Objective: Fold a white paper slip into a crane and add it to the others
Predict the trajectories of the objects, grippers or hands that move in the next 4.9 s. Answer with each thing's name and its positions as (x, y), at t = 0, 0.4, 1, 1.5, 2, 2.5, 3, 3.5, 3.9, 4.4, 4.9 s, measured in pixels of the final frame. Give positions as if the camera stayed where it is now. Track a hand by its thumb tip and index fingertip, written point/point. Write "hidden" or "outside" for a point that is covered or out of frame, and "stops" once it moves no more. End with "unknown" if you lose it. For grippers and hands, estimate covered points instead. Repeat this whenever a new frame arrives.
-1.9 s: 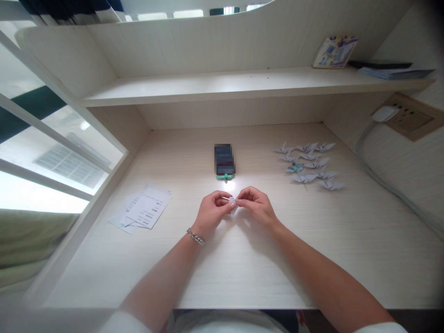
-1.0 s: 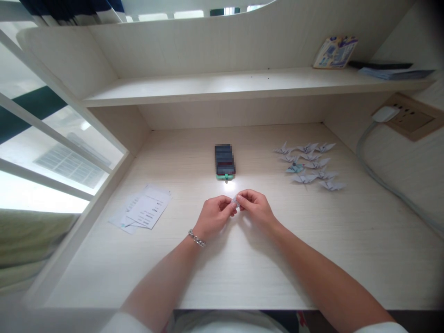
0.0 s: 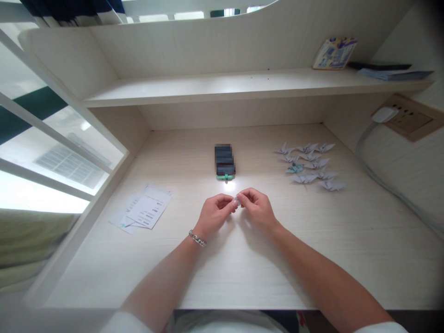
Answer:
left hand: (237, 203)/(237, 205) (233, 202)/(234, 206) (231, 202)/(231, 203) (231, 200)/(229, 198) (233, 201)/(232, 197) (232, 200)/(233, 198) (232, 201)/(232, 199) (233, 201)/(232, 197) (233, 201)/(234, 198) (232, 200)/(231, 198) (232, 201)/(231, 195)
right hand: (240, 195)/(238, 199) (238, 197)/(237, 199) (236, 200)/(233, 201) (235, 204)/(232, 198) (237, 201)/(234, 197) stops

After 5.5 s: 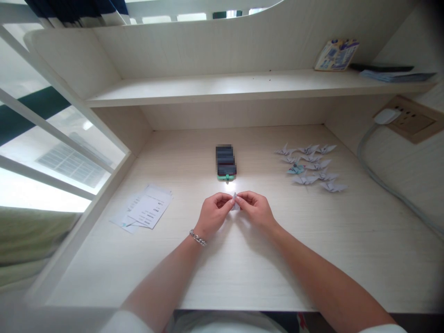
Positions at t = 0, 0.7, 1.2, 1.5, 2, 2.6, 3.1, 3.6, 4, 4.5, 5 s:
right hand: (238, 199)/(235, 199) (236, 199)/(235, 200) (237, 199)/(235, 200) (237, 200)/(235, 200) (235, 200)/(234, 202) (231, 207)/(234, 213) (230, 209)/(231, 215) (234, 206)/(233, 211) (238, 199)/(235, 203) (240, 198)/(237, 198) (241, 199)/(239, 198)

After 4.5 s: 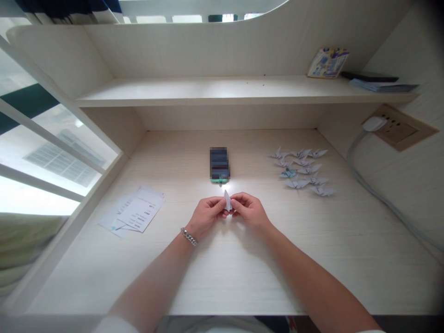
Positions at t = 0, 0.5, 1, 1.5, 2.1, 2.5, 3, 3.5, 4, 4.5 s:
white paper crane: (228, 201) (228, 203) (228, 207) (228, 210) (228, 209) (227, 210) (225, 208) stops
left hand: (227, 202)/(232, 205) (228, 205)/(232, 207) (228, 209)/(229, 214) (228, 209)/(231, 213) (228, 210)/(229, 212) (228, 210)/(229, 212) (226, 208)/(229, 210) stops

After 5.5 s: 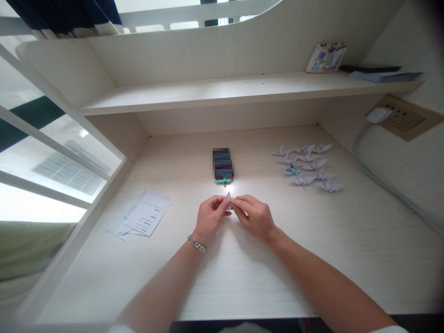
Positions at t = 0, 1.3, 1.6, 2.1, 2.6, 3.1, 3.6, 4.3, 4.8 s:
right hand: (236, 207)/(229, 202) (236, 204)/(234, 207) (235, 204)/(234, 207) (238, 202)/(235, 205) (236, 203)/(235, 208) (236, 203)/(235, 206) (235, 201)/(235, 205) (239, 196)/(235, 203) (238, 197)/(236, 202)

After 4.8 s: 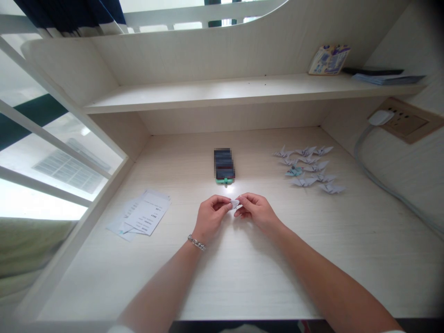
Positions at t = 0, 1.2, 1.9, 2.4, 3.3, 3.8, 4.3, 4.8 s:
left hand: (233, 205)/(231, 203) (232, 205)/(229, 201) (234, 206)/(232, 205) (235, 207)/(234, 216) (229, 201)/(232, 207) (234, 207)/(235, 214) (233, 202)/(232, 211) (231, 201)/(232, 210)
right hand: (240, 197)/(237, 203) (242, 198)/(238, 202) (237, 206)/(238, 214) (235, 207)/(238, 215) (245, 198)/(244, 205) (240, 204)/(241, 213) (240, 203)/(241, 210) (242, 201)/(241, 208)

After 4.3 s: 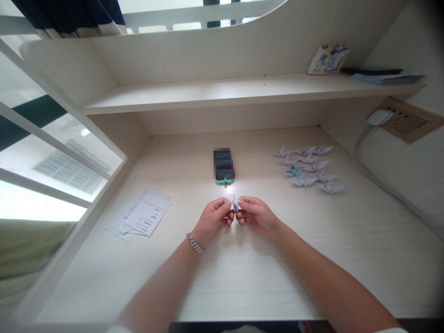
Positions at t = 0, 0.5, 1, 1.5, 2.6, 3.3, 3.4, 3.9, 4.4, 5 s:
white paper crane: (235, 205) (236, 203) (236, 203) (236, 203) (237, 204) (231, 196) (231, 195) (236, 200) stops
left hand: (232, 203)/(232, 212) (230, 202)/(231, 210) (230, 201)/(231, 211) (230, 201)/(230, 211) (229, 202)/(231, 209) (225, 198)/(226, 205) (226, 198)/(227, 205) (230, 201)/(229, 209) (222, 197)/(222, 209) (218, 195)/(221, 213)
right hand: (240, 203)/(241, 210) (242, 201)/(240, 208) (242, 201)/(240, 208) (242, 201)/(240, 208) (245, 197)/(244, 206) (254, 186)/(254, 202) (259, 184)/(253, 200) (241, 198)/(242, 209) stops

